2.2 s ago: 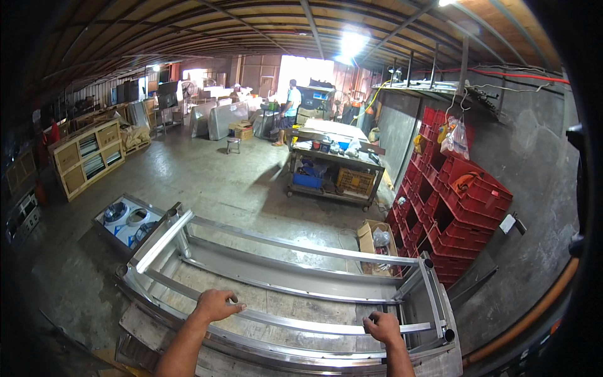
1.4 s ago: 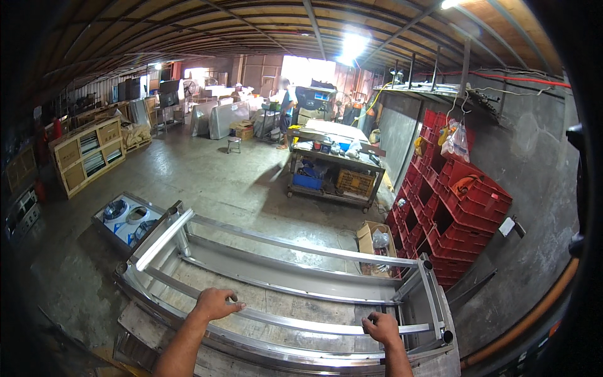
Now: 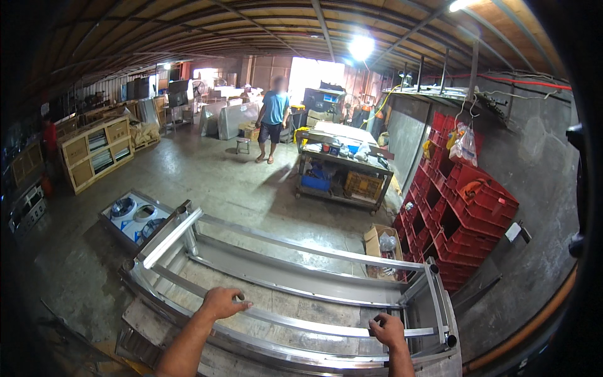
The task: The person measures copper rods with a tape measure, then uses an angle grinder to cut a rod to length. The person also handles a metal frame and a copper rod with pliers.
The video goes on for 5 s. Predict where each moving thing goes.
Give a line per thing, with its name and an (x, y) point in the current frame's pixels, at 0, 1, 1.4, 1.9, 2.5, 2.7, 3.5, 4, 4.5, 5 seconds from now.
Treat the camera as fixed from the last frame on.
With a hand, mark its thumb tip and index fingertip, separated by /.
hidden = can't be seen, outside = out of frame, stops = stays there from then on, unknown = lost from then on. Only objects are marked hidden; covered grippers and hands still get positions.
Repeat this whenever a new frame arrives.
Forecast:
left hand: (251, 306)/(239, 299) (251, 312)/(240, 302) (251, 309)/(239, 300) (250, 309)/(239, 298) (249, 308)/(238, 298) (247, 308)/(237, 298) (238, 303)/(230, 296) (215, 287)/(211, 283) (221, 324)/(216, 322) (221, 326)/(217, 323)
right hand: (370, 322)/(376, 322) (364, 329)/(373, 324) (366, 325)/(373, 322) (367, 323)/(374, 320) (367, 323)/(374, 320) (367, 322)/(373, 320) (381, 315)/(383, 316) (377, 318)/(379, 317) (370, 365)/(372, 359) (367, 368)/(371, 361)

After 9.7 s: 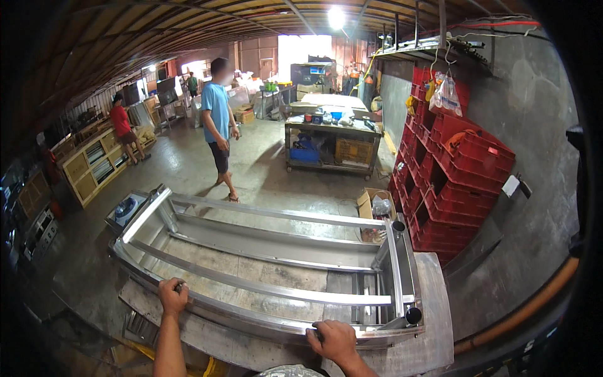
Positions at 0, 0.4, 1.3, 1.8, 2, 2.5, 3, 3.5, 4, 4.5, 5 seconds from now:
left hand: (185, 287)/(182, 285) (185, 286)/(182, 284) (213, 338)/(204, 329) outside unknown
right hand: (308, 331)/(318, 332) (309, 331)/(318, 331) (273, 330)/(274, 312) outside/(232, 376) outside outside outside outside unknown

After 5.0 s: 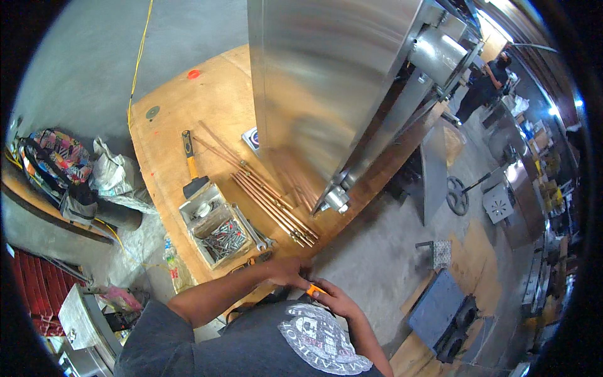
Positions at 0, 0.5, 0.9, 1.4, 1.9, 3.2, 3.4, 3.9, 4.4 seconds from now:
orange tape measure: (316, 291) (334, 309) (340, 320) (336, 317) (332, 306) (335, 307) (328, 298) (357, 298) (394, 301)
thin copper rod: hidden hidden hidden (259, 187) (256, 196) hidden hidden (312, 258) (315, 296)
left hand: (307, 287)/(306, 276) (244, 163)/(246, 162) (235, 174)/(230, 171) (234, 155)/(235, 158) (249, 158)/(264, 155) (336, 282)/(344, 261) (333, 271)/(336, 248) (296, 241)/(309, 236) (232, 271)/(244, 267)
right hand: (313, 294)/(310, 281) (327, 303)/(326, 297) (334, 313)/(334, 310) (332, 315)/(332, 312) (330, 303)/(326, 297) (329, 279)/(323, 269) (323, 265)/(315, 256) (336, 277)/(332, 270) (370, 297)/(359, 294)

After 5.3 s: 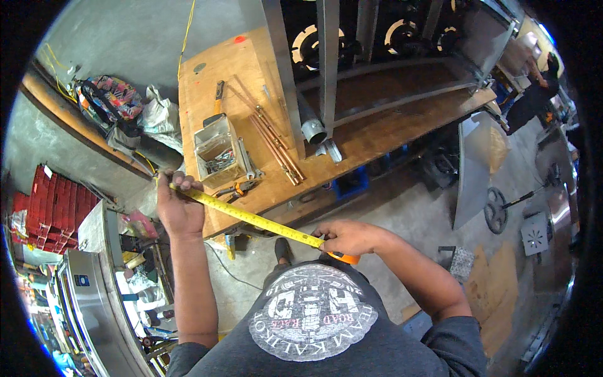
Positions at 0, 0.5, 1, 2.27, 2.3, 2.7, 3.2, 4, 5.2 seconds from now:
orange tape measure: (345, 257) (348, 261) (360, 257) (386, 258) (387, 259) (389, 257) (391, 249) (396, 246) (387, 228)
thin copper rod: (240, 219) (251, 220) (263, 227) (285, 250) (285, 250) hidden hidden hidden (276, 241)
left hand: (160, 174)/(168, 173) (177, 171)/(186, 170) (196, 189)/(204, 189) (269, 256)/(272, 238) (268, 255)/(272, 237) (257, 249)/(259, 234) (255, 253)/(258, 236) (238, 247)/(230, 233) (286, 246)/(282, 230)
right hand: (323, 248)/(317, 240) (323, 254)/(321, 253) (333, 256)/(330, 257) (355, 263)/(355, 266) (356, 263)/(356, 266) (360, 260)/(360, 262) (363, 256)/(360, 261) (366, 252)/(362, 257) (355, 238)/(349, 242)

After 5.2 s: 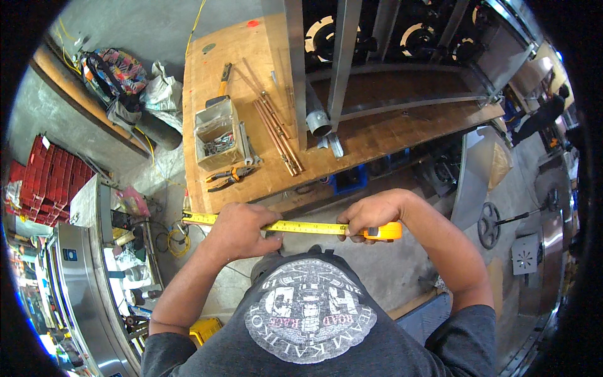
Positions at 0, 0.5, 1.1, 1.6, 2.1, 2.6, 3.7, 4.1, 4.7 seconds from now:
orange tape measure: (383, 231) (385, 229) (385, 229) (382, 228) (380, 233) (383, 237) (383, 248) stops
thin copper rod: (269, 232) (270, 229) (270, 231) (267, 233) (271, 230) (279, 229) (281, 253) hidden hidden
left hand: (278, 238)/(276, 221) (281, 237)/(269, 223) (281, 238)/(268, 224) (282, 240)/(270, 226) (286, 237)/(272, 226) (286, 239)/(271, 229) (283, 258)/(277, 248) stops
right hand: (350, 237)/(343, 240) (350, 234)/(344, 238) (349, 235)/(344, 239) (353, 236)/(348, 239) (350, 236)/(348, 241) (353, 239)/(355, 244) (353, 253)/(352, 256) (355, 252)/(358, 256) (356, 252)/(357, 256)

